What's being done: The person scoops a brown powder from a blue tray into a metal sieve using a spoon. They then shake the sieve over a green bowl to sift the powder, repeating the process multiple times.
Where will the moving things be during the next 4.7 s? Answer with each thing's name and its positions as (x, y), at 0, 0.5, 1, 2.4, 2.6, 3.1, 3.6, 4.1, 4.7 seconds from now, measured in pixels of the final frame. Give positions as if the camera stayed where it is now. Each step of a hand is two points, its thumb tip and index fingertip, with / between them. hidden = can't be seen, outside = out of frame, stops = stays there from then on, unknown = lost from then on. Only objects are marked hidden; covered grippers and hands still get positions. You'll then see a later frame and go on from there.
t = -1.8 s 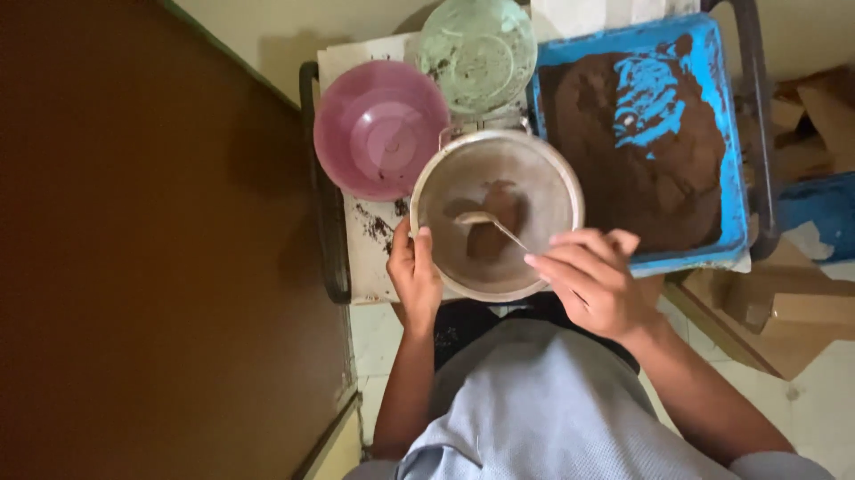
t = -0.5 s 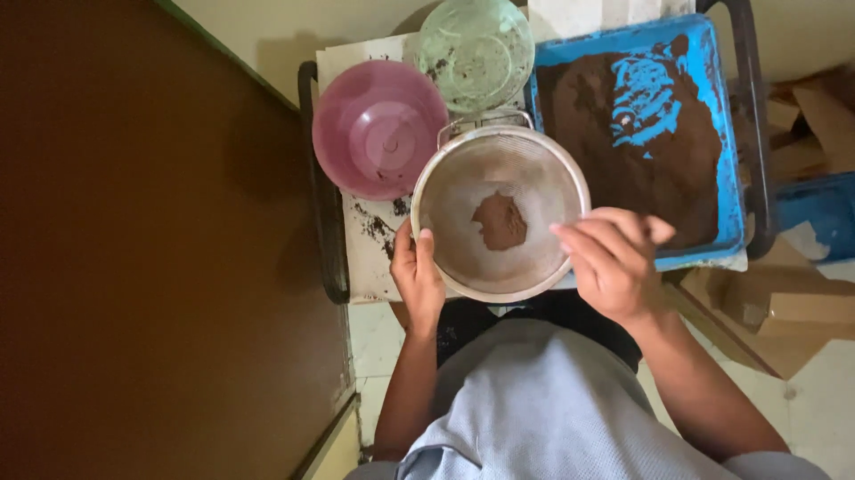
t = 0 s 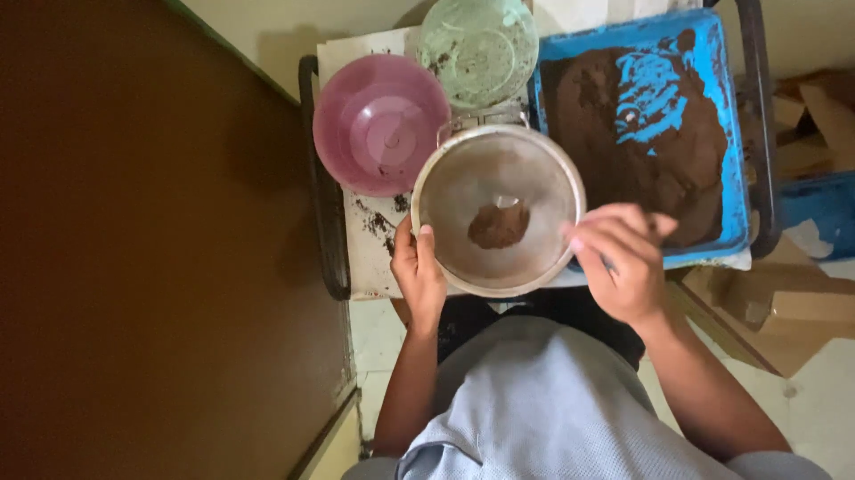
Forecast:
metal mesh sieve: (498, 211) (496, 208) (499, 211) (482, 216) (489, 225) (492, 217) (495, 211) (496, 199) (528, 191)
metal spoon: (537, 221) (542, 227) (523, 215) (703, 148) (704, 144) (704, 145) (714, 171) stops
left hand: (421, 230)/(421, 209) (419, 227)/(419, 206) (419, 225)/(421, 205) (413, 239)/(413, 220) (421, 246)/(420, 225) (430, 244)/(418, 221) (431, 235)/(415, 212) (388, 240)/(372, 223) (340, 254)/(332, 214)
right hand: (574, 233)/(565, 232) (581, 241)/(566, 235) (564, 250)/(551, 247) (764, 149)/(734, 144) (768, 141)/(755, 142) (767, 153)/(770, 145) (752, 131)/(752, 114) (482, 144)/(483, 96) (570, 141)/(551, 91)

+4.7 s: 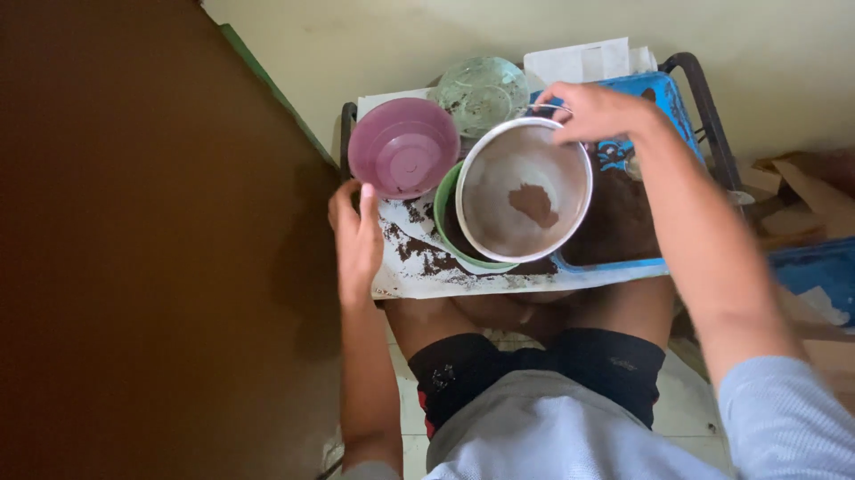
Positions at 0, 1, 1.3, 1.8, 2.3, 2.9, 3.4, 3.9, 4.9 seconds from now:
metal mesh sieve: (524, 189) (507, 193) (509, 193) (507, 203) (520, 186) (519, 196) (512, 199) (506, 206) (501, 208)
left hand: (366, 186)/(360, 178) (453, 248)/(391, 225) (435, 251)/(383, 230) (427, 252)/(382, 226) (429, 248)/(387, 220) (430, 251)/(390, 221) stops
right hand: (555, 141)/(538, 109) (563, 226)/(596, 175) (560, 232)/(594, 180) (568, 231)/(594, 180) (574, 227)/(610, 178) (578, 227)/(609, 175) (570, 231)/(596, 180) (568, 230)/(594, 180) (565, 232)/(588, 180)

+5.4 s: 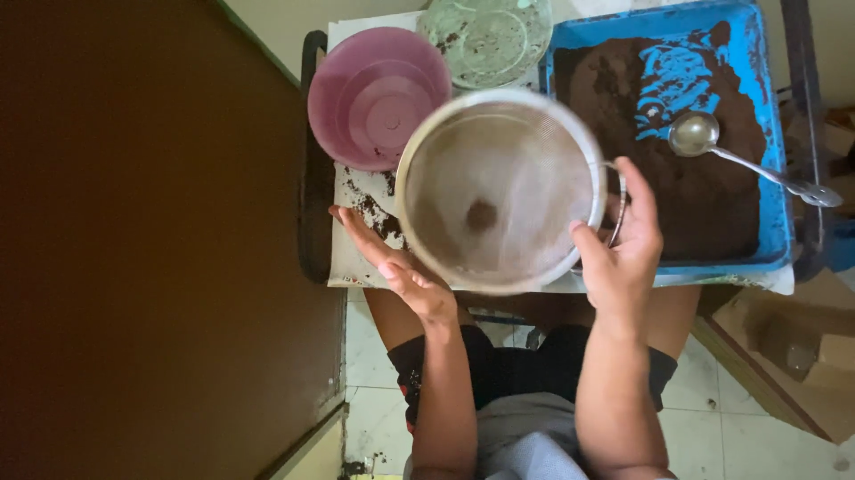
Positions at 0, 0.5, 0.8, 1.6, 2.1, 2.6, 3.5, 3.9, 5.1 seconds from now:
metal mesh sieve: (501, 191) (510, 174) (503, 197) (494, 190) (502, 185) (497, 181) (630, 149) outside (760, 173)
left hand: (384, 275)/(338, 217) (390, 265)/(344, 210) (389, 265)/(342, 209) (391, 271)/(341, 208) (394, 270)/(343, 208) (381, 277)/(328, 217) (374, 205)/(355, 195) (443, 273)/(394, 202) (503, 243)/(466, 185)
right hand: (580, 223)/(622, 161) (581, 223)/(637, 160) (586, 225)/(631, 160) (579, 224)/(627, 160) (585, 223)/(644, 159) (578, 222)/(633, 160) (707, 224)/(829, 175) outside (841, 252)/outside

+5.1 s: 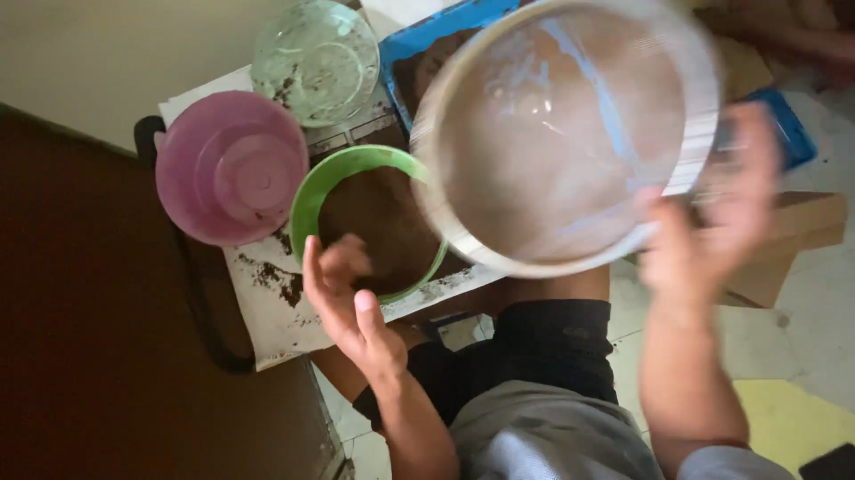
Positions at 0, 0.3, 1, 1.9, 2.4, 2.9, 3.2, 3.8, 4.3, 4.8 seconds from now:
metal mesh sieve: (566, 136) (381, 221) (362, 230) stops
metal spoon: (576, 122) (576, 122) (576, 139) (585, 123) (571, 94) (533, 49) (570, 74) (575, 71) (558, 46) (556, 37)
left hand: (361, 290)/(313, 242) (314, 288)/(321, 290) (304, 289)/(317, 296) (304, 288)/(303, 272) (304, 286)/(305, 271) (303, 284)/(301, 270) stops
right hand: (651, 183)/(749, 119) (550, 205)/(563, 149) (643, 185)/(636, 167) (647, 145)/(632, 148) (622, 80)/(611, 76) (562, 38)/(553, 37) (608, 31)/(595, 45) (606, 59)/(615, 54) (563, 46)/(567, 44) (559, 33)/(557, 33)

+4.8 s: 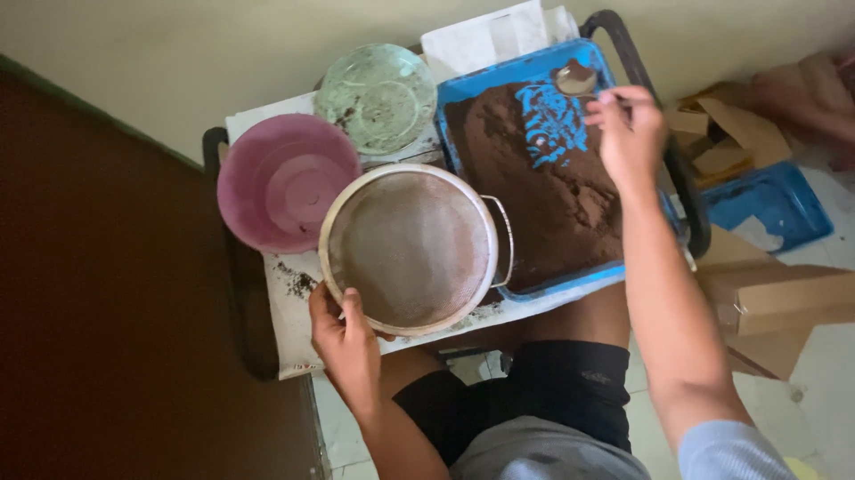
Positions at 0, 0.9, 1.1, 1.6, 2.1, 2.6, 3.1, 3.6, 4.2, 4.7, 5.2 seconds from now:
metal spoon: (601, 99) (614, 184) (631, 181) (633, 178) (514, 212) (633, 187) (628, 179) (633, 177) (517, 218) (622, 183) (627, 164)
right hand: (607, 96)/(604, 95) (657, 195)/(644, 195) (664, 186)/(647, 188) (653, 183)/(643, 180) (548, 259)/(537, 247) (666, 200)/(652, 197) (665, 184)/(649, 186) (657, 184)/(647, 182) (540, 253)/(525, 253) (655, 190)/(640, 189) (661, 170)/(645, 173)

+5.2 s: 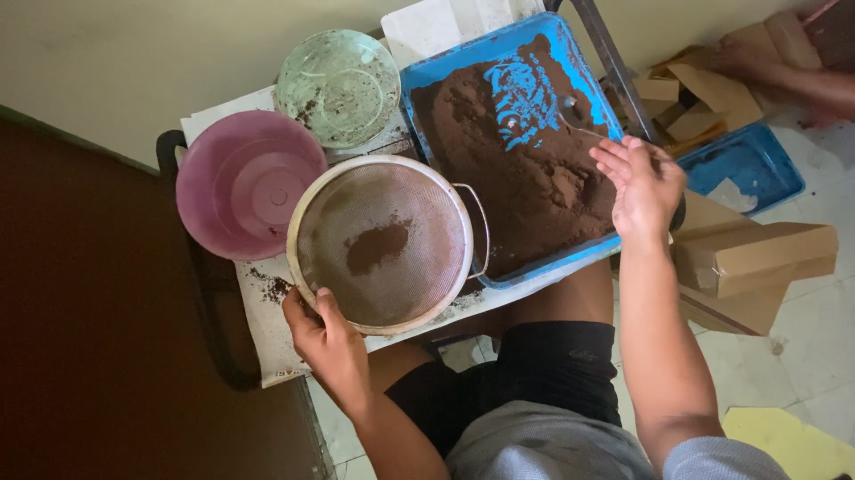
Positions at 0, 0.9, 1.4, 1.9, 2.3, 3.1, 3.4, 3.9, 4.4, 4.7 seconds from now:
metal spoon: (600, 136) (490, 202) (587, 157) (595, 138) (592, 137) (573, 162) (589, 157) (597, 151) (603, 141) (493, 206)
right hand: (634, 140)/(618, 144) (516, 244)/(501, 237) (617, 165)/(607, 160) (629, 140)/(613, 144) (607, 155)/(605, 151) (604, 170)/(595, 167) (629, 158)/(613, 163) (633, 151)/(617, 158) (619, 164)/(617, 158) (513, 242)/(499, 239)

